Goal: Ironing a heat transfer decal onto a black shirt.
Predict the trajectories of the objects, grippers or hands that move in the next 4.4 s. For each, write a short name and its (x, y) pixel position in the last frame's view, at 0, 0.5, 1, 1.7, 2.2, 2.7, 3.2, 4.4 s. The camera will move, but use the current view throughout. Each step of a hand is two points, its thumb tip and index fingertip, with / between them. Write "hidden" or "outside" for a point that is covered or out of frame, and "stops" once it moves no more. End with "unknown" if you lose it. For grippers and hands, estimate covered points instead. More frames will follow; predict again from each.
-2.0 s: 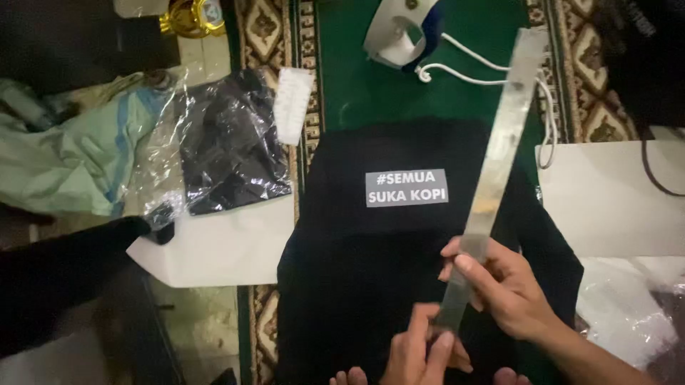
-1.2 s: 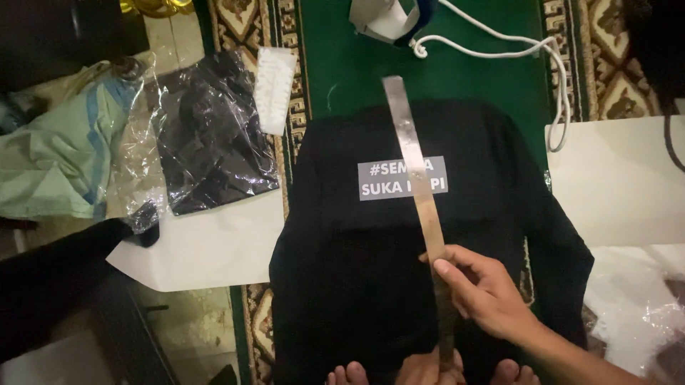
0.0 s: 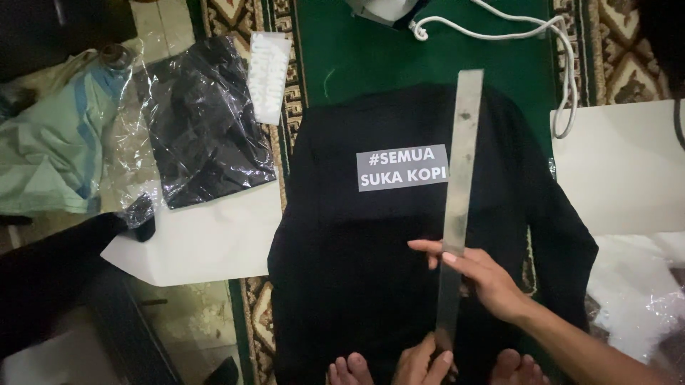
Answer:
long metal ruler: (457, 214) (415, 221) (400, 218) (395, 200) (392, 202) (393, 204) (398, 207) (398, 207)
left hand: (448, 349)/(451, 349) (386, 253)/(377, 243) (370, 97)/(365, 82) (378, 116)/(369, 105) (379, 121)/(367, 106) (384, 113)/(369, 103) (342, 142)/(334, 135) (354, 171)/(348, 155)
right hand: (446, 251)/(418, 245) (425, 254)/(415, 255) (412, 255)/(407, 252) (412, 262)/(407, 262) (410, 262)/(406, 264) (408, 252)/(405, 256) (436, 195)/(441, 188) (430, 172)/(430, 146)

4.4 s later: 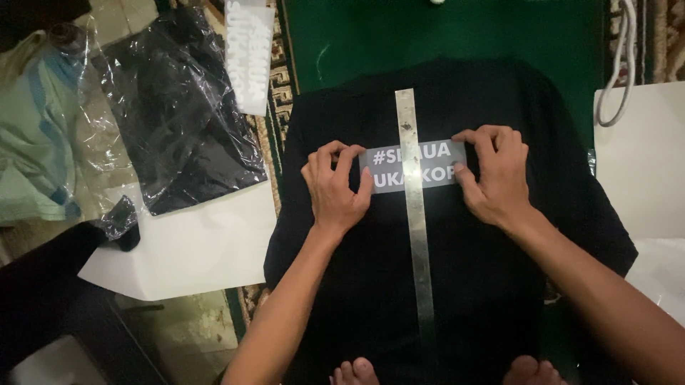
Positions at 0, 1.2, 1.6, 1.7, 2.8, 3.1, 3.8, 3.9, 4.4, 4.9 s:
long metal ruler: (417, 225) (417, 225) (417, 225) (417, 225) (393, 251) (137, 242) (208, 241) (210, 244) (204, 249) (204, 249)
left hand: (367, 171)/(361, 152) (365, 171)/(360, 154) (369, 228)/(365, 222) (380, 265)/(380, 263) (393, 300)/(389, 303) (164, 266)/(180, 259) (219, 263)/(221, 263) (225, 258)/(221, 260) (281, 240)/(258, 232) (380, 188)/(360, 150)
right hand: (456, 171)/(458, 139) (456, 173)/(458, 145) (490, 214)/(491, 201) (489, 249)/(484, 237) (423, 306)/(420, 297) (455, 285)/(446, 279) (481, 254)/(472, 251) (480, 255)/(472, 252) (475, 217)/(476, 202) (461, 181)/(479, 138)

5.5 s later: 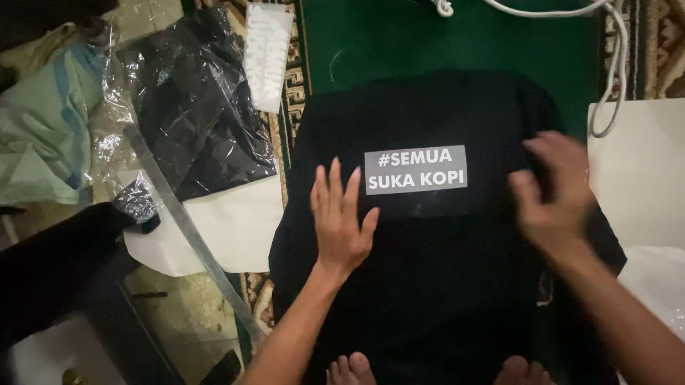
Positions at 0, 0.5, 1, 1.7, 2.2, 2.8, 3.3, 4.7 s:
small white paper sheet: (212, 229) (212, 229) (212, 229) (212, 229) (212, 229) (212, 229) (212, 229) (392, 279)
large white paper sheet: (640, 173) (640, 173) (640, 173) (640, 173) outside (623, 227) (636, 132) (651, 148)
left hand: (377, 206)/(354, 169) (360, 259)/(357, 250) (357, 256)/(352, 246) (355, 256)/(350, 245) (429, 281)/(423, 270) (496, 286)/(504, 273) (269, 233)/(267, 240) (420, 361)/(418, 363)
right hand: (519, 173)/(533, 148) (514, 354)/(522, 346) (519, 325)/(515, 344) (523, 331)/(523, 346) (521, 322)/(516, 347) (520, 325)/(526, 327) (517, 324)/(527, 313) (449, 320)/(445, 295)

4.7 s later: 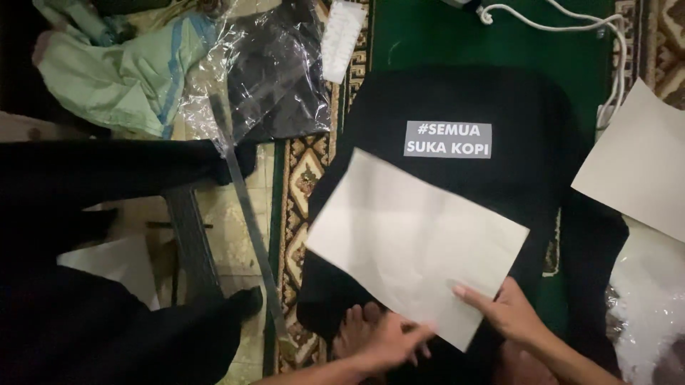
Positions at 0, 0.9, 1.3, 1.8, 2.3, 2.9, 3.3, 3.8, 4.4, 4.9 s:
small white paper sheet: (415, 246) (459, 288) stops
left hand: (434, 325)/(431, 333) (420, 177)/(398, 135) (422, 181)/(391, 135) (422, 181)/(392, 137) (421, 182)/(392, 137) (421, 181)/(393, 136) (422, 181)/(394, 137) (393, 195)/(374, 169) (373, 259)/(360, 257) (375, 266)/(369, 266)
right hand: (464, 292)/(460, 277) (505, 166)/(510, 156) (487, 184)/(504, 147) (488, 187)/(506, 151) (488, 184)/(505, 148) (487, 186)/(502, 149) (486, 186)/(501, 149) (535, 201)/(550, 174) (540, 275)/(563, 263) (537, 279)/(545, 279)

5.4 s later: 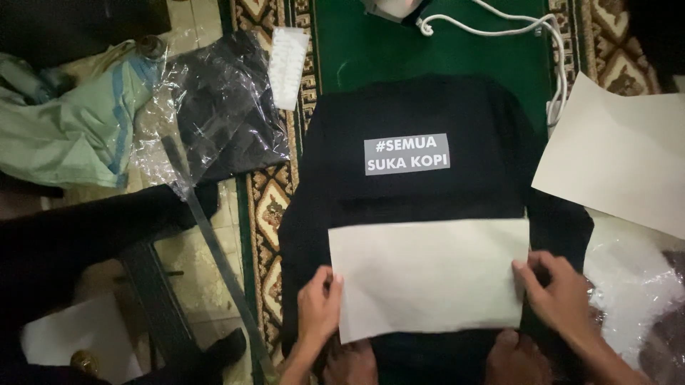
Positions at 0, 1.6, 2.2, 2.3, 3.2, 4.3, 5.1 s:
small white paper sheet: (430, 278) (403, 144) stops
white and blue iron: (393, 11) hidden (359, 49) (360, 55) (398, 190) (408, 90) (358, 62)
left hand: (339, 277)/(337, 279) (295, 152)/(289, 146) (289, 154)/(284, 148) (289, 154)/(283, 148) (412, 225)/(409, 208) (353, 200)/(311, 197) (352, 192)/(301, 202)

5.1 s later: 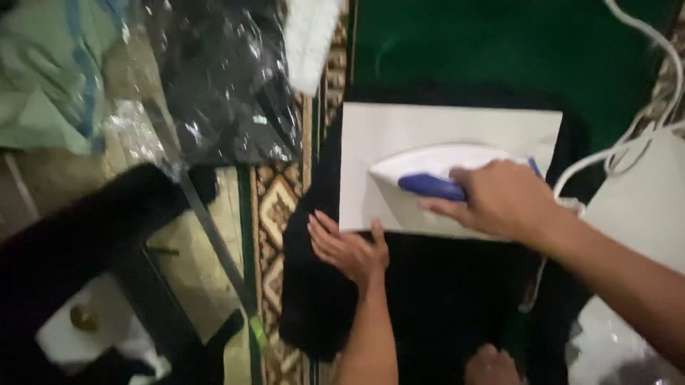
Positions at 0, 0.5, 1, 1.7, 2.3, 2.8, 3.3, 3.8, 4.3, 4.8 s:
white and blue iron: (460, 180) (461, 180) (471, 160) (475, 174) (475, 161) (473, 173) (470, 160) (467, 165) (462, 194) (455, 197)
right hand: (424, 211)/(457, 196) (424, 204)/(464, 195) (444, 184)/(483, 166) (443, 214)/(469, 184) (450, 188)/(484, 170) (446, 204)/(471, 181) (445, 191)/(473, 172) (443, 198)/(472, 174) (434, 227)/(467, 215) (424, 227)/(453, 216)

